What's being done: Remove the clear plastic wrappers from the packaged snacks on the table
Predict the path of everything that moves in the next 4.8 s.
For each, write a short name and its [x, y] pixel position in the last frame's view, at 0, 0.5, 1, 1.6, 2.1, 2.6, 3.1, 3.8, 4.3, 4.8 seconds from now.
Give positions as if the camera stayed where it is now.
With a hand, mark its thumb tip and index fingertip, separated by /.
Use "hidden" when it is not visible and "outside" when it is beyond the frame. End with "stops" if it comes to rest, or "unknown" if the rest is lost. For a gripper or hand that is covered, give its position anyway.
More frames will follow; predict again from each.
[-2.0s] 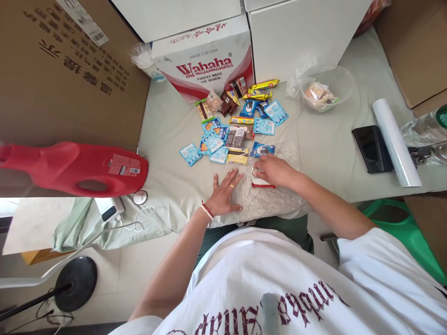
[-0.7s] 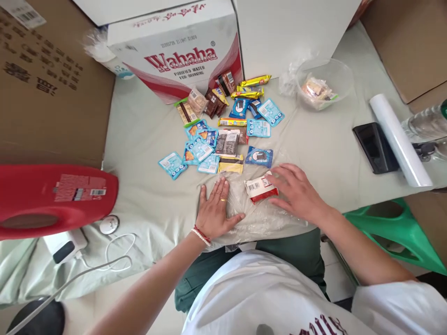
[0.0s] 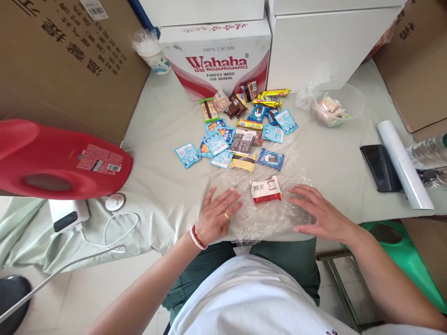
red and white snack packet: [265, 191] [265, 191] [265, 191] [271, 189] [264, 185] [258, 185] [337, 105] hidden hidden hidden
clear plastic wrap sheet: [265, 209] [266, 190] [269, 187] [273, 189] [267, 185] [258, 184] [337, 105] hidden hidden hidden
white paper cup with blue print: [156, 59] [156, 59] [156, 59] [156, 59] [156, 59] [156, 59] [156, 59] [156, 59] [145, 53] [127, 45]
crumpled wad of clear plastic wrap: [146, 43] [146, 43] [146, 43] [146, 43] [146, 43] [146, 43] [146, 43] [146, 43] [146, 43] [97, 31]
clear plastic wrap sheet: hidden hidden hidden hidden hidden hidden hidden [283, 136] [294, 149] [305, 162]
left hand: [230, 215]/[244, 203] [231, 193]/[231, 198] [230, 185]/[227, 184] [264, 193]/[270, 191] [271, 201]/[276, 200] [213, 218]/[218, 207] [211, 217]/[216, 206] [137, 89]/[141, 88] unknown
right hand: [293, 223]/[285, 200] [295, 176]/[291, 178] [263, 164]/[258, 165] [273, 204]/[262, 201] [283, 183]/[282, 184] [267, 190]/[256, 182] [345, 88]/[353, 95] [295, 131]/[286, 124] unknown

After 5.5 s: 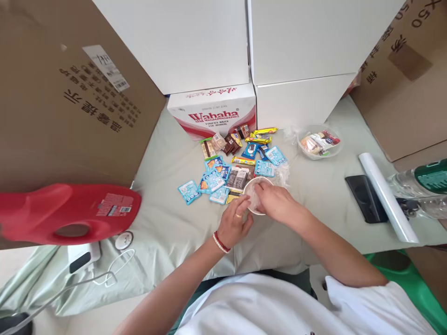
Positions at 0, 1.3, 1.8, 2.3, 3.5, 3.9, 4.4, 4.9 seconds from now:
white paper cup with blue print: [257, 196] [270, 207] hidden hidden hidden hidden hidden hidden
crumpled wad of clear plastic wrap: [254, 197] [282, 133] stops
clear plastic wrap sheet: [282, 174] [282, 174] [282, 174] [282, 174] [248, 224] [248, 223] [256, 225] [311, 195]
left hand: [249, 213]/[254, 201] [255, 218]/[263, 216] [218, 241]/[219, 228] [214, 249]/[216, 232] [240, 222]/[238, 222] [242, 229]/[236, 214] [227, 218]/[230, 216] [216, 216]/[224, 217]
right hand: [256, 204]/[253, 191] [287, 229]/[278, 218] unknown

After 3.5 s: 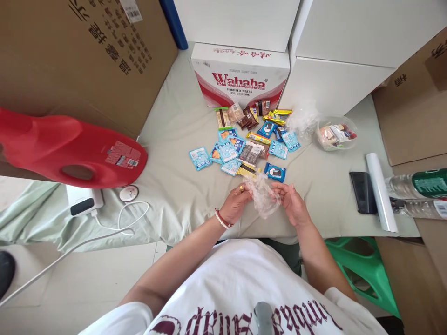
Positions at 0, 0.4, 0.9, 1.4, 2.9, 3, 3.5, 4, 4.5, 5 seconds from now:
clear plastic wrap sheet: [263, 195] [261, 195] [268, 198] [343, 171] [246, 199] [249, 199] [271, 208] [267, 214] stops
clear packet of dark snack: [252, 154] [252, 154] [252, 154] [252, 154] [252, 154] [252, 154] [252, 154] [250, 157] [269, 172] [260, 199]
left hand: [255, 192]/[250, 194] [257, 198]/[247, 187] [243, 187]/[241, 188] [236, 182]/[238, 186] [212, 179]/[211, 183] [210, 180]/[205, 179] [244, 221]/[241, 194] [241, 209]/[246, 194] [248, 214]/[239, 188] [242, 208]/[238, 188]
right hand: [285, 185]/[272, 188] [270, 186]/[270, 185] [292, 189]/[295, 191] [316, 188]/[319, 186] [273, 182]/[274, 188] [276, 180]/[276, 187] [296, 184]/[296, 186] [256, 158]/[249, 150] [278, 180]/[269, 173] [259, 158]/[260, 146]

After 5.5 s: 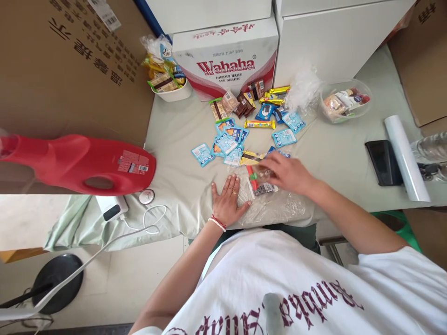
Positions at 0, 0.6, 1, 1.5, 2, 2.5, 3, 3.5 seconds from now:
clear plastic wrap sheet: [276, 201] [276, 201] [262, 187] [263, 183] [268, 182] [258, 186] stops
brown snack packet with red ends: [258, 175] [262, 183] [262, 183] [262, 183] [262, 183] [258, 188] [263, 184] [261, 185]
left hand: [250, 201]/[240, 177] [233, 223]/[247, 210] [228, 191]/[230, 193] [244, 205]/[239, 197] [239, 180]/[232, 176] [236, 184]/[231, 169] [260, 195]/[264, 182] [219, 181]/[229, 177]
right hand: [265, 178]/[260, 163] [280, 217]/[275, 200] [288, 187]/[281, 187] [270, 162]/[268, 160] [258, 161]/[255, 159] [267, 191]/[254, 185] [265, 175]/[259, 173] [270, 195]/[254, 189]

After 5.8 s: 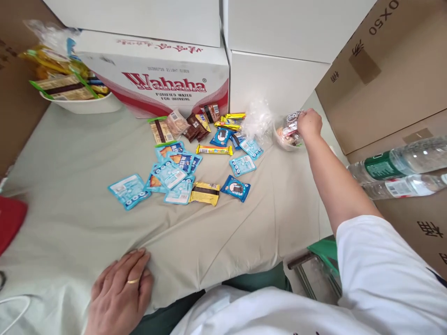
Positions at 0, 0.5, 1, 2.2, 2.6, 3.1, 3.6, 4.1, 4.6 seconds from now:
crumpled wad of clear plastic wrap: [258, 121] [258, 121] [257, 131] [236, 173] [239, 162] [258, 132] stops
clear plastic wrap sheet: hidden hidden hidden [218, 212] [216, 228] [218, 215] [217, 228] [236, 223] [223, 217]
left hand: [147, 272]/[149, 248] [147, 275]/[151, 252] [143, 277]/[152, 261] [201, 214]/[199, 204] [190, 217]/[200, 210] [176, 205]/[199, 204] [191, 226]/[206, 207] [205, 223]/[195, 206] [200, 233]/[194, 223]

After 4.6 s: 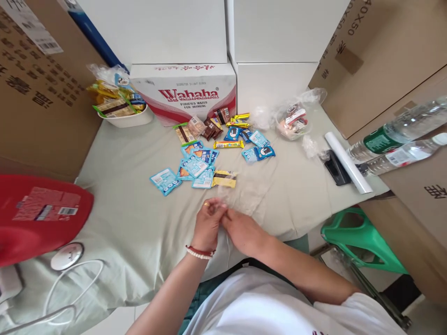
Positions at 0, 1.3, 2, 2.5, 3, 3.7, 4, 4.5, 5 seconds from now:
crumpled wad of clear plastic wrap: [263, 117] [254, 125] [265, 115] [267, 115] [260, 107] [258, 112] stops
clear plastic wrap sheet: [241, 195] [235, 212] [235, 212] [235, 212] [235, 212] [239, 217] [231, 220] [243, 224] [243, 224]
left hand: [226, 202]/[219, 200] [206, 217]/[213, 215] [205, 218]/[212, 216] [205, 218]/[212, 216] [203, 219]/[212, 215] [207, 212]/[210, 201] [185, 204]/[184, 193] [215, 212]/[208, 193] [216, 217]/[206, 194]
right hand: [223, 230]/[212, 225] [258, 125]/[259, 119] [295, 128]/[300, 126] [282, 116]/[286, 115] [246, 112]/[255, 113] [245, 186]/[251, 188] [261, 194]/[266, 200] [282, 199]/[283, 202] [257, 188]/[252, 178]

